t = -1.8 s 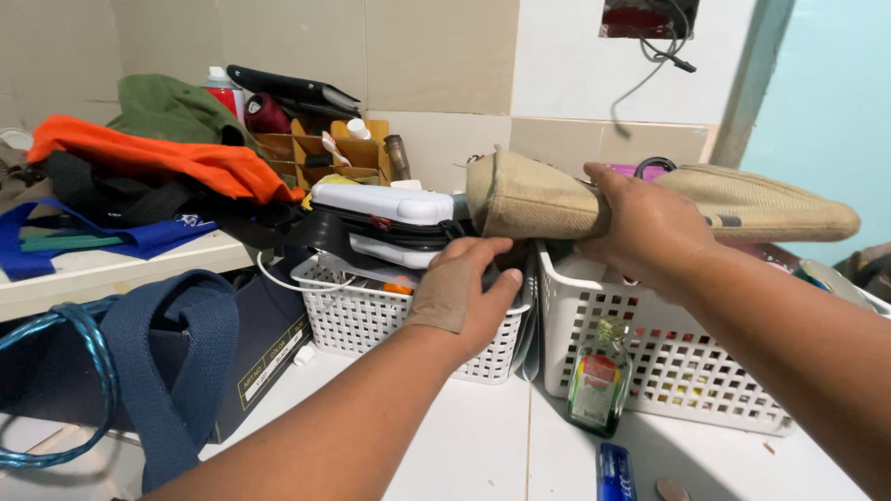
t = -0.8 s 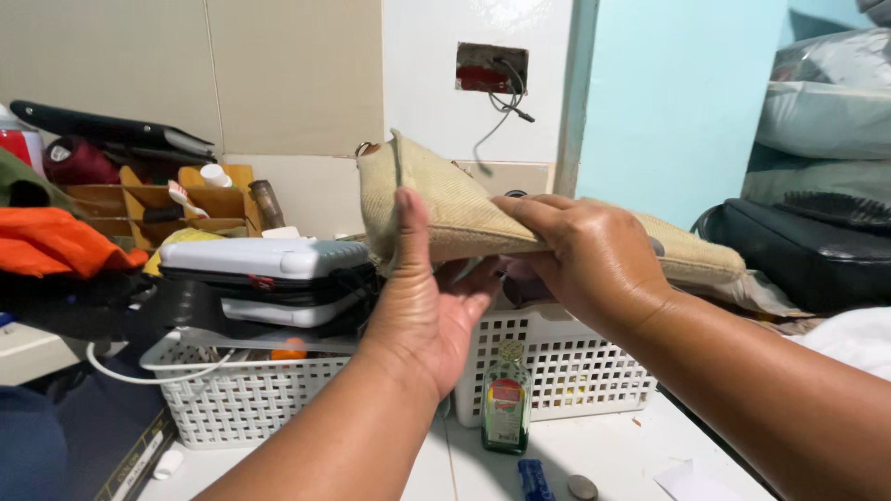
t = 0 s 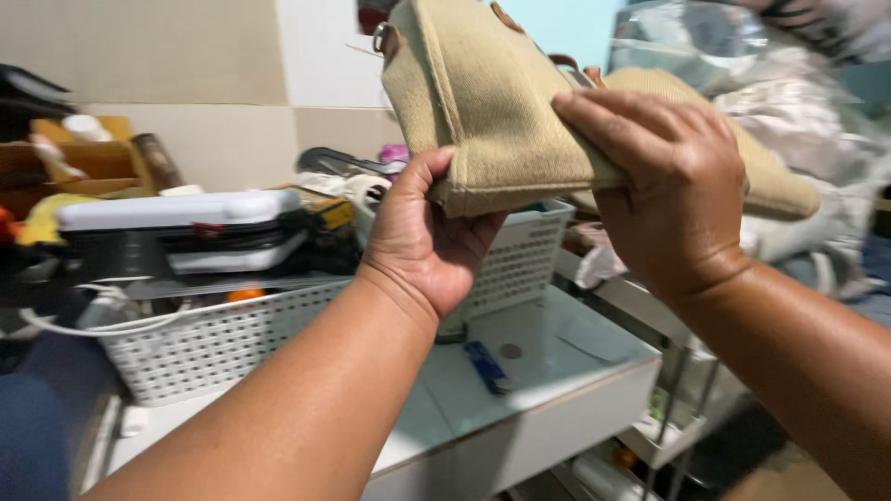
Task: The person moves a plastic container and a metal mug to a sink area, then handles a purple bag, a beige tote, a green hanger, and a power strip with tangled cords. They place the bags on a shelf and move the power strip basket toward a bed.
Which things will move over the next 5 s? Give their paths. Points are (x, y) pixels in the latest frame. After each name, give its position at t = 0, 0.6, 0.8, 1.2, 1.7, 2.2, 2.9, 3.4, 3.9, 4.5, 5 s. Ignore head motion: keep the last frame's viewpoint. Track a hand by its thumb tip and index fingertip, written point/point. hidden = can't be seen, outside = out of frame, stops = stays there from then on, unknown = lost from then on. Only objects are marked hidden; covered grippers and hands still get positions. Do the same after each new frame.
beige canvas tote bag: (571, 132) outside outside outside outside outside outside outside outside outside outside
left hand: (448, 151)/(470, 149) (820, 373)/(807, 330) outside/(871, 339) (781, 410)/(743, 384) (817, 304)/(865, 352) outside/(875, 458) (810, 278)/(826, 293) outside outside/(884, 251) (837, 164)/(811, 203) (882, 311)/(846, 326)
right hand: (597, 163)/(564, 105) outside outside outside outside outside outside outside outside outside outside

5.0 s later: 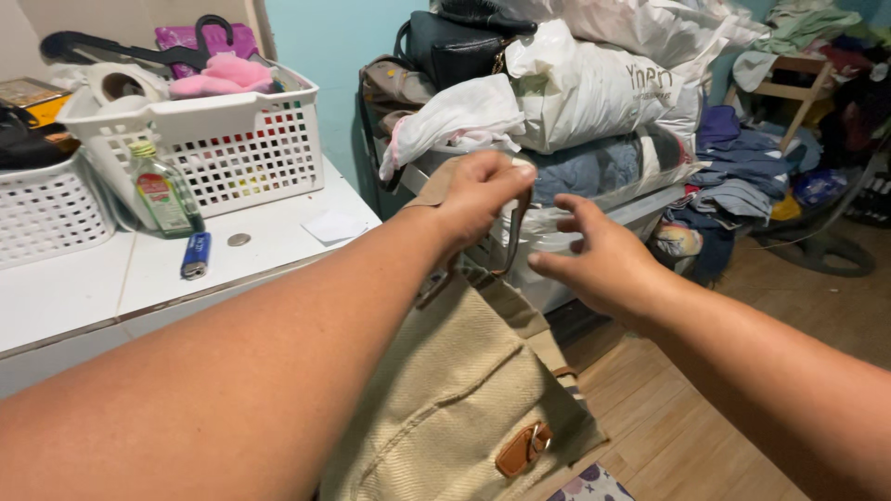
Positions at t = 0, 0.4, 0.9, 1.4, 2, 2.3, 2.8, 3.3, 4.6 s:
beige canvas tote bag: (459, 397) (472, 343) (481, 310) (476, 344) (518, 335) (422, 373) (478, 466) (540, 446) (598, 347)
left hand: (527, 174)/(515, 192) (497, 109)/(496, 129) (468, 143)/(469, 164) (423, 173)/(421, 189) (457, 286)/(408, 211) (378, 351)/(313, 286) (363, 478)/(354, 484) (469, 324)/(459, 300) (520, 298)/(519, 297)
right hand: (535, 265)/(558, 204) (542, 176)/(534, 183) (545, 139)/(543, 157) (504, 193)/(502, 212) (465, 105)/(469, 128) (455, 33)/(460, 69) outside/(561, 38) (715, 156)/(696, 176) (677, 235)/(688, 239)

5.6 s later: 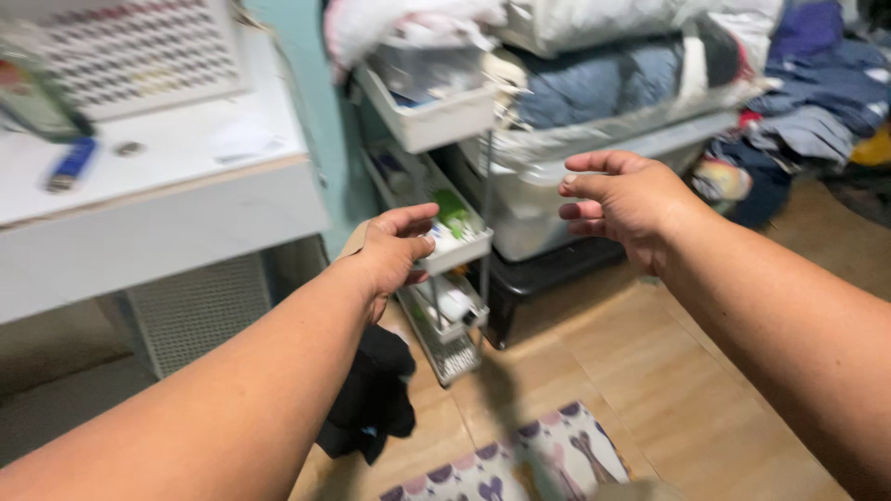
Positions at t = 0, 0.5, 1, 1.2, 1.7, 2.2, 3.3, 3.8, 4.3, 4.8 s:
small glass bottle of green liquid: (35, 97) (35, 97) (35, 97) (35, 97) (35, 97) (35, 97) (35, 97) (123, 110) (71, 127) outside
blue lighter: (71, 163) (71, 163) (71, 163) (71, 163) (71, 163) (71, 163) (71, 163) (173, 164) (201, 149) (135, 178)
silver coin: (128, 149) (128, 149) (128, 149) (128, 149) (128, 149) (128, 149) (128, 149) (128, 149) (128, 149) (89, 198)
left hand: (432, 242)/(437, 211) (131, 77)/(145, 33) outside outside (149, 20)/(138, 7) (153, 24)/(153, 5) (95, 88)/(27, 71) (153, 134)/(124, 138) (102, 146)/(98, 149) outside
right hand: (569, 182)/(569, 167) (158, 22)/(171, 6) outside outside outside outside (150, 177)/(189, 157) (170, 183)/(175, 152) (197, 179)/(215, 164) (141, 204)/(161, 191)

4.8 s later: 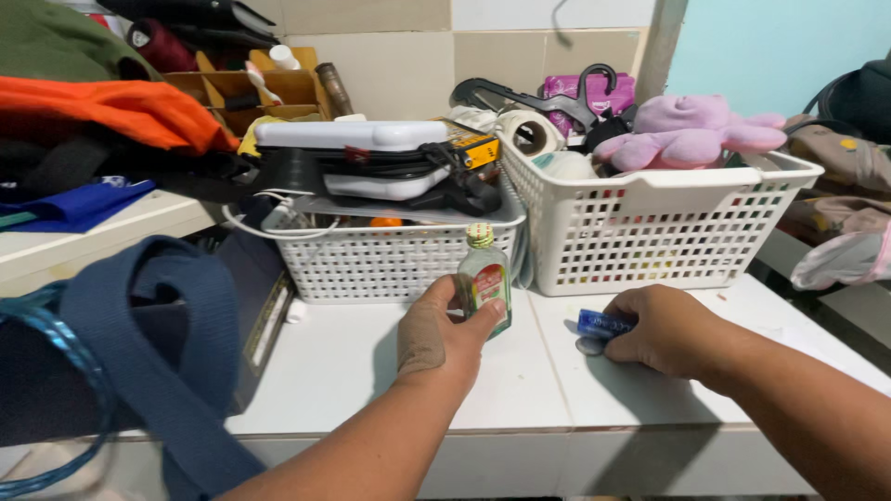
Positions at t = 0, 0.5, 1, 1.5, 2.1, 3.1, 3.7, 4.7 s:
small glass bottle of green liquid: (483, 278) (346, 275) (321, 277) (331, 271) (273, 298) stops
blue lighter: (606, 324) (446, 319) (393, 299) (401, 315) (363, 354) stops
silver coin: (590, 345) (415, 337) (341, 337) (315, 357) stops
green plastic hanger: (14, 218) (14, 218) (14, 218) (14, 218) (14, 218) (14, 218) outside (200, 29)
left hand: (501, 307)/(484, 299) (357, 305)/(339, 294) (334, 308)/(305, 283) (343, 304)/(314, 284) (309, 333)/(238, 286) outside outside unknown
right hand: (602, 351)/(606, 336) (442, 342)/(443, 325) (376, 314)/(385, 299) (414, 339)/(402, 301) (307, 335)/(291, 260) outside outside unknown

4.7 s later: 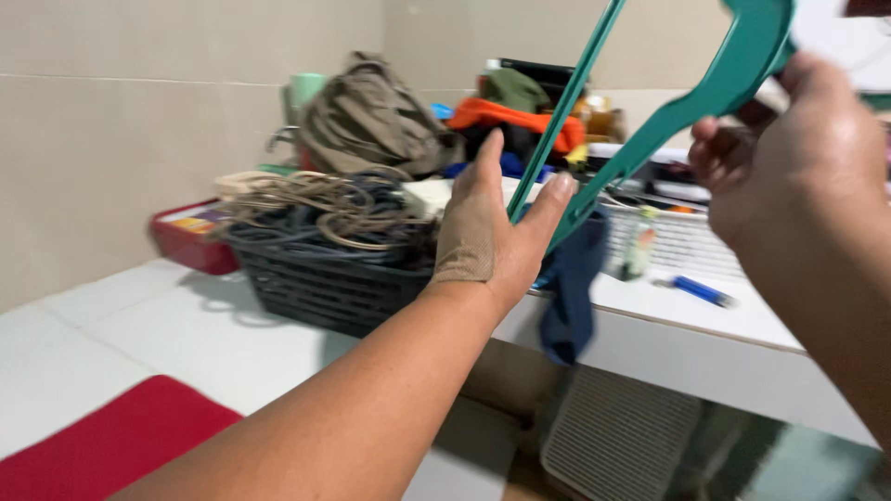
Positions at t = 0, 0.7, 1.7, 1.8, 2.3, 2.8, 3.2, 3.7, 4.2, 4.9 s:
green plastic hanger: (696, 90) outside hidden hidden hidden hidden hidden hidden hidden hidden
left hand: (561, 186)/(491, 138) outside outside outside outside unknown
right hand: (797, 59)/(744, 74) outside unknown

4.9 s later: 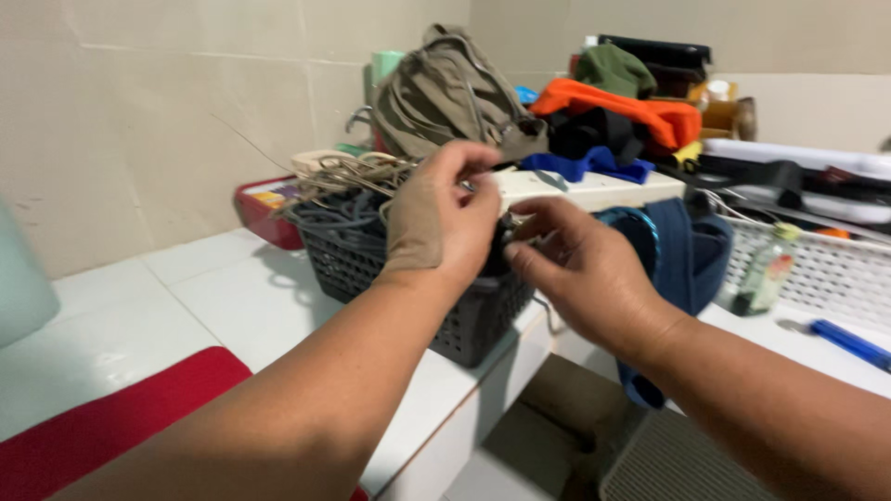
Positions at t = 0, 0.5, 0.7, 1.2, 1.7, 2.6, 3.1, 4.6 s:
black plastic basket of tangled cords: (411, 285) (416, 300) (394, 318) (377, 335) (400, 334) (431, 360) stops
white power strip: (585, 191) (585, 191) (585, 191) (585, 191) (585, 191) (585, 191) (576, 185) (531, 144)
left hand: (498, 179)/(495, 159) (441, 209)/(405, 231) (397, 203)/(365, 216) (265, 211)/(217, 194) (291, 238)/(303, 233) (412, 194)/(385, 147) (457, 231)/(437, 196) (430, 212)/(397, 174)
right hand: (510, 256)/(519, 218) (408, 322)/(431, 307) (349, 364)/(391, 349) (458, 271)/(485, 236) (537, 288)/(530, 287) (536, 257)/(584, 195) (588, 155)/(565, 182) (592, 184)/(589, 174)

